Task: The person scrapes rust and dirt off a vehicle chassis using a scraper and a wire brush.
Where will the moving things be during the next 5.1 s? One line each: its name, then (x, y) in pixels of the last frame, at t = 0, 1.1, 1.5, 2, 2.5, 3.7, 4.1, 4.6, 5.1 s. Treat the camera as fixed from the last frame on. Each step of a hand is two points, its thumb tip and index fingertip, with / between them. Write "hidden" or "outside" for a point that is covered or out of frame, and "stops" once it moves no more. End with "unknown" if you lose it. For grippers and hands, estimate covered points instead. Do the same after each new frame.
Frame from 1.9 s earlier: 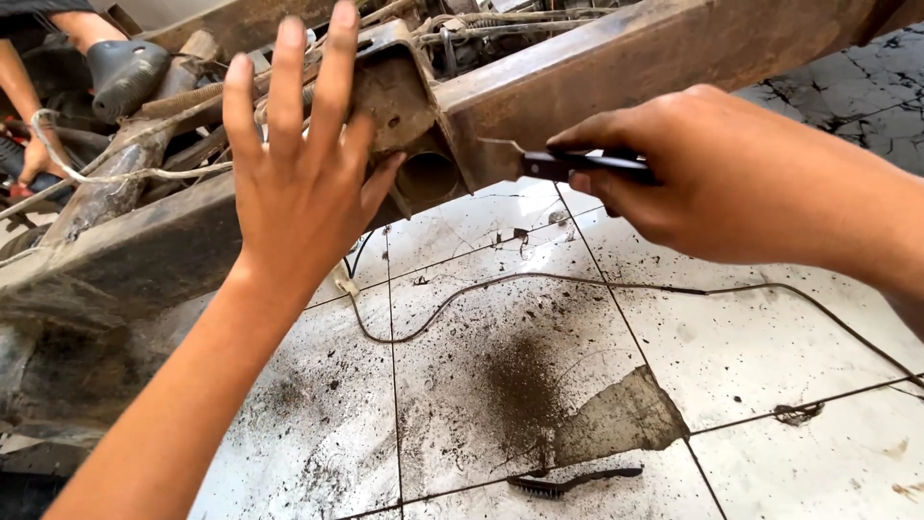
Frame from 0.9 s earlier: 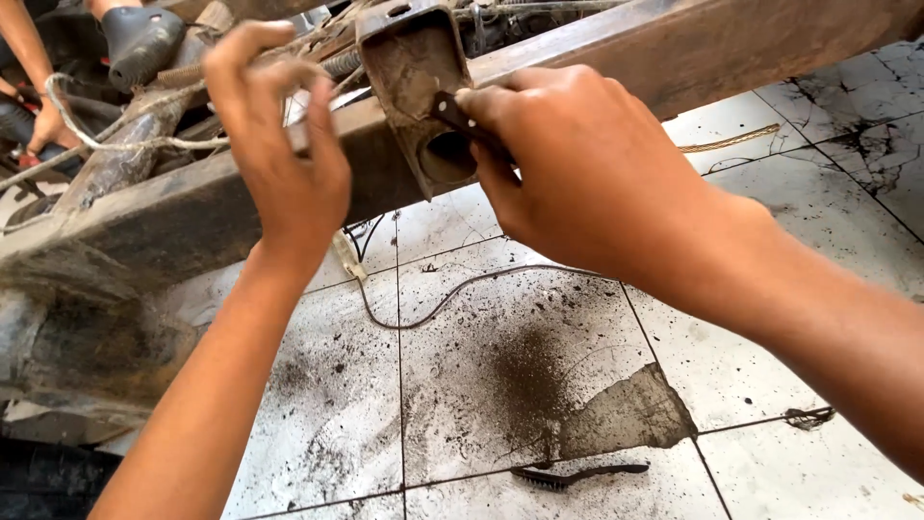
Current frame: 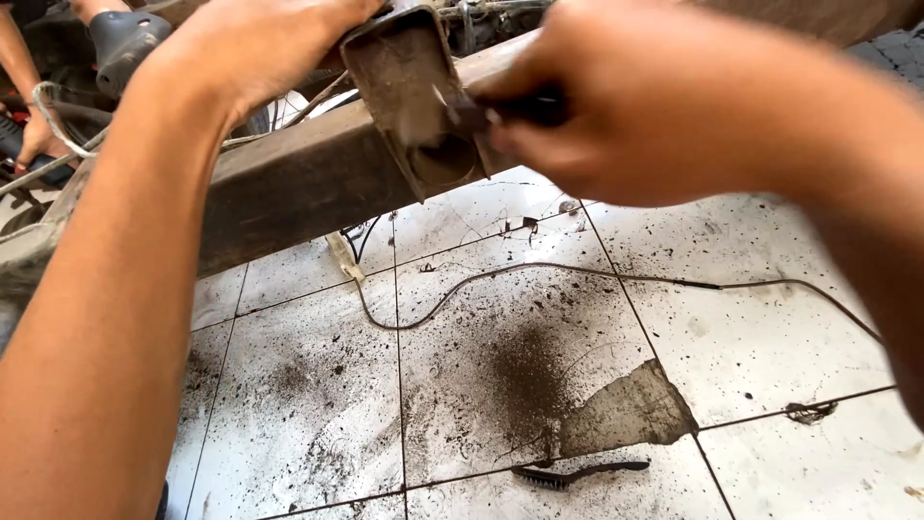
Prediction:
black wire brush: (579, 471) (580, 464) (544, 213) (479, 151) (473, 136) (398, 133) (356, 165) (360, 108) (420, 80)
left hand: outside/(361, 24) (342, 1)/(358, 22) (302, 47)/outside (292, 42)/outside (303, 44)/outside (322, 45)/outside (328, 46)/outside (332, 45)/outside (333, 51)/outside
right hand: (498, 123)/(485, 118) (633, 463)/(611, 437) (607, 263)/(571, 219) (559, 184)/(545, 133) (576, 159)/(547, 121) (481, 150)/(534, 159) (450, 200)/(443, 155) (479, 99)/(488, 91) (558, 78)/(536, 47)

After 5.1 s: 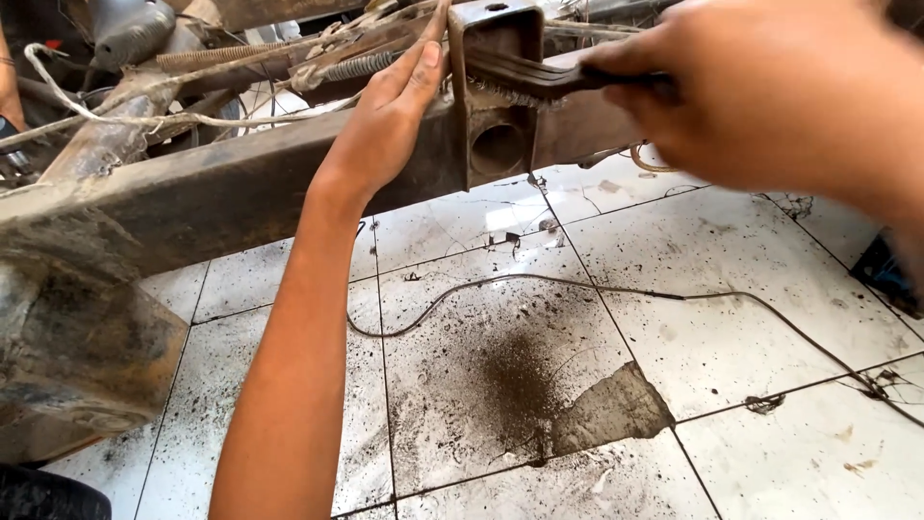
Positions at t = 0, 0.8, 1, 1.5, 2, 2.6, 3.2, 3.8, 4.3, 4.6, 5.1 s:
black wire brush: (580, 78) (492, 139) (537, 159) (548, 182) (557, 178) (546, 186) (505, 142) (507, 135) (508, 139) (517, 149) (543, 167)
left hand: (434, 54)/(439, 10) (429, 56)/(449, 15) (423, 58)/(449, 41) (430, 56)/(453, 40) (424, 56)/(447, 42) (431, 54)/(454, 62) (441, 62)/(458, 77) (436, 64)/(455, 58) (440, 64)/(438, 12) (494, 242)/(497, 235) (478, 167)/(513, 156)
right hand: (641, 99)/(615, 74) (532, 157)/(529, 157) (555, 163)/(566, 164) (560, 191)/(579, 196) (576, 189)/(590, 200) (569, 221)/(547, 189) (533, 178)/(523, 152) (534, 166)/(494, 132) (520, 181)/(520, 163) (543, 196)/(500, 162) (568, 186)/(571, 190)

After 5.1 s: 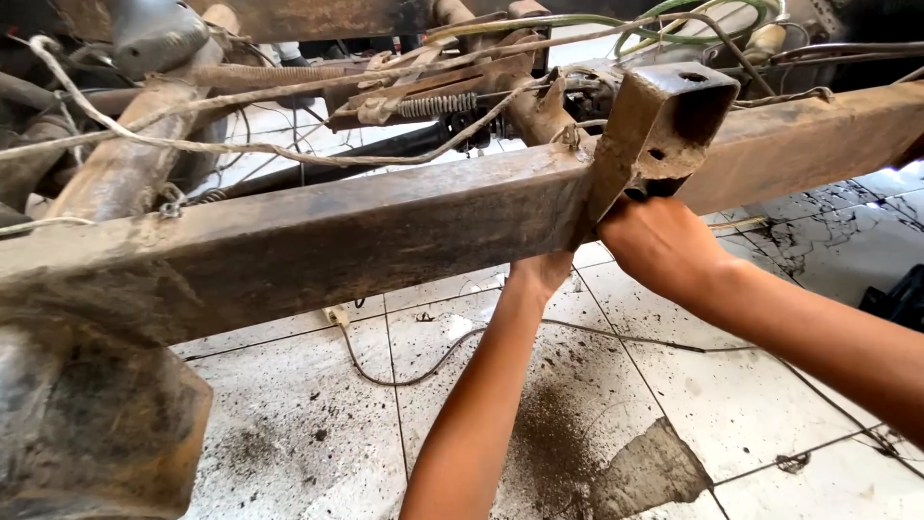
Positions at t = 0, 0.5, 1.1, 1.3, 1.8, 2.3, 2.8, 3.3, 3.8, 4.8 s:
black wire brush: (637, 217) (675, 242) (605, 183) (603, 186) (661, 222) (633, 195) (603, 174) (596, 183) (611, 178) (591, 173)
left hand: (528, 204)/(563, 196) (547, 198)/(572, 199) (546, 201)/(565, 200) (544, 216)/(553, 202) (534, 207)/(554, 209) (538, 207)/(552, 215) (532, 214)/(549, 215) (542, 206)/(550, 205) (545, 242)/(555, 218) (519, 216)/(532, 217)
right hand: (632, 233)/(630, 236) (731, 294)/(675, 252) (643, 211)/(598, 175) (636, 219)/(601, 182) (721, 264)/(683, 229) (690, 238)/(638, 202) (626, 198)/(602, 179) (617, 197)/(596, 174) (627, 200)/(611, 179) (600, 219)/(586, 184)

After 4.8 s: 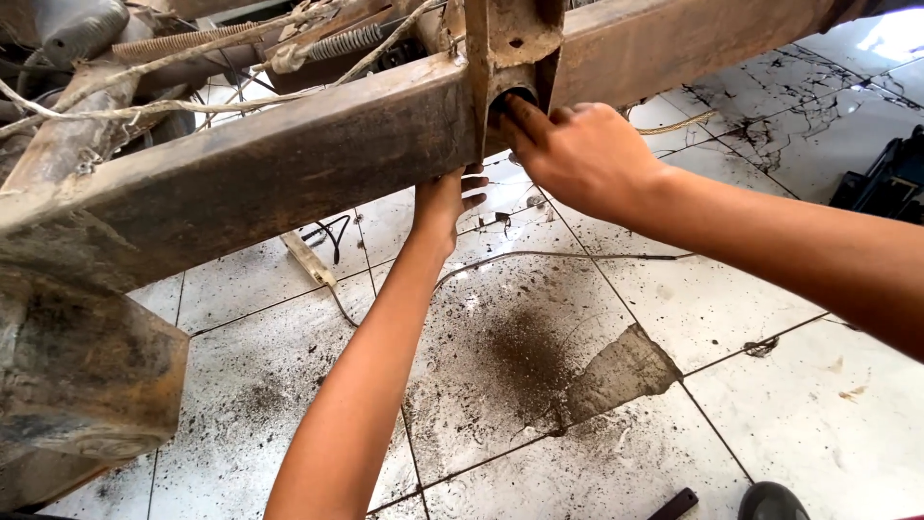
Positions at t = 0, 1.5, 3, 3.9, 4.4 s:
black wire brush: (508, 101) (532, 123) (551, 115) (707, 53) (792, 20)
left hand: (465, 163)/(479, 163) (458, 174)/(473, 174) (450, 90)/(380, 61) (450, 137)/(372, 60) (455, 154)/(377, 80)
right hand: (525, 148)/(507, 114) (535, 140)/(546, 149) (577, 135)/(584, 130) unknown

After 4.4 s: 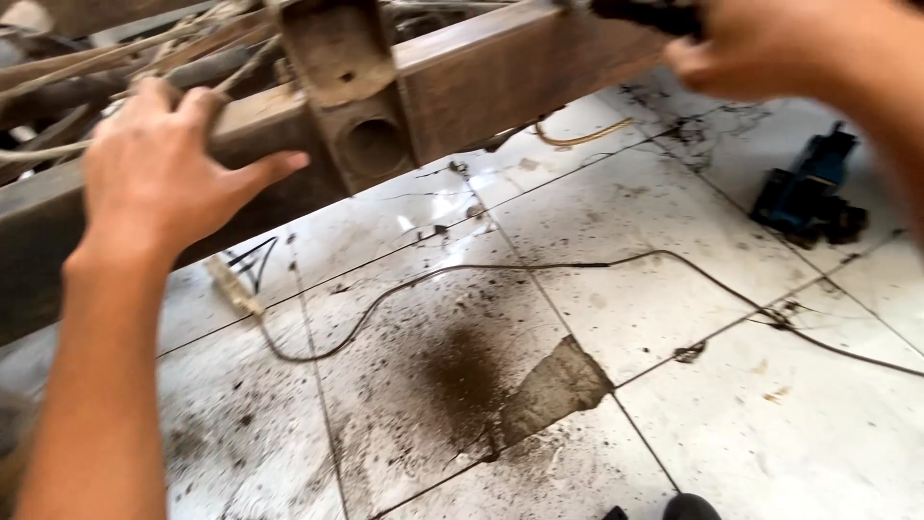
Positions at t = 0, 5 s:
black wire brush: (650, 13) (741, 120)
left hand: (303, 175)/(211, 96) (318, 188)/(233, 118)
right hand: (675, 50)/(686, 37) (731, 144)/(724, 145)

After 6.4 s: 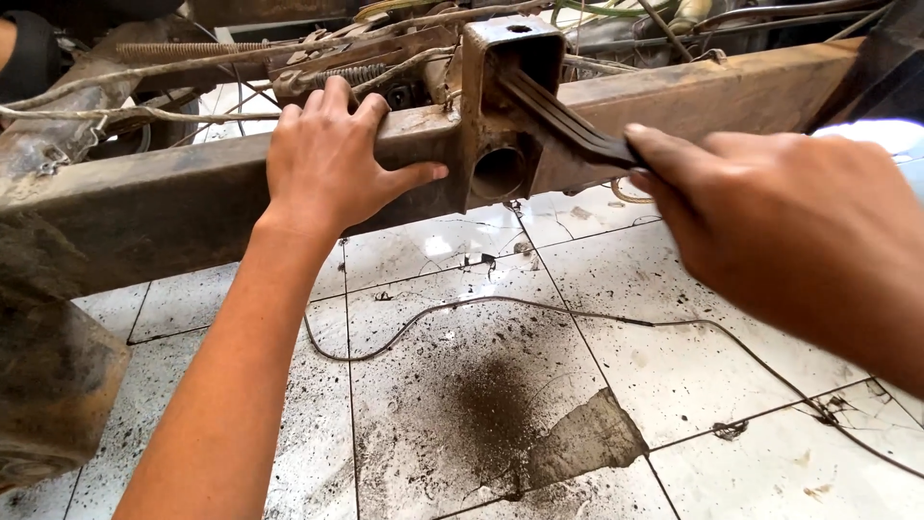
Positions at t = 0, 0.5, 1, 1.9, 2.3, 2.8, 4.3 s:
black wire brush: (606, 149) (597, 117) (598, 136) (539, 134) (573, 108) (567, 107) (560, 117)
right hand: (660, 191)/(651, 137) (635, 135)/(666, 155) (629, 153)/(654, 169) (574, 152)/(581, 144) (607, 123)/(632, 139) (597, 125)/(603, 115) (599, 150)/(610, 157)

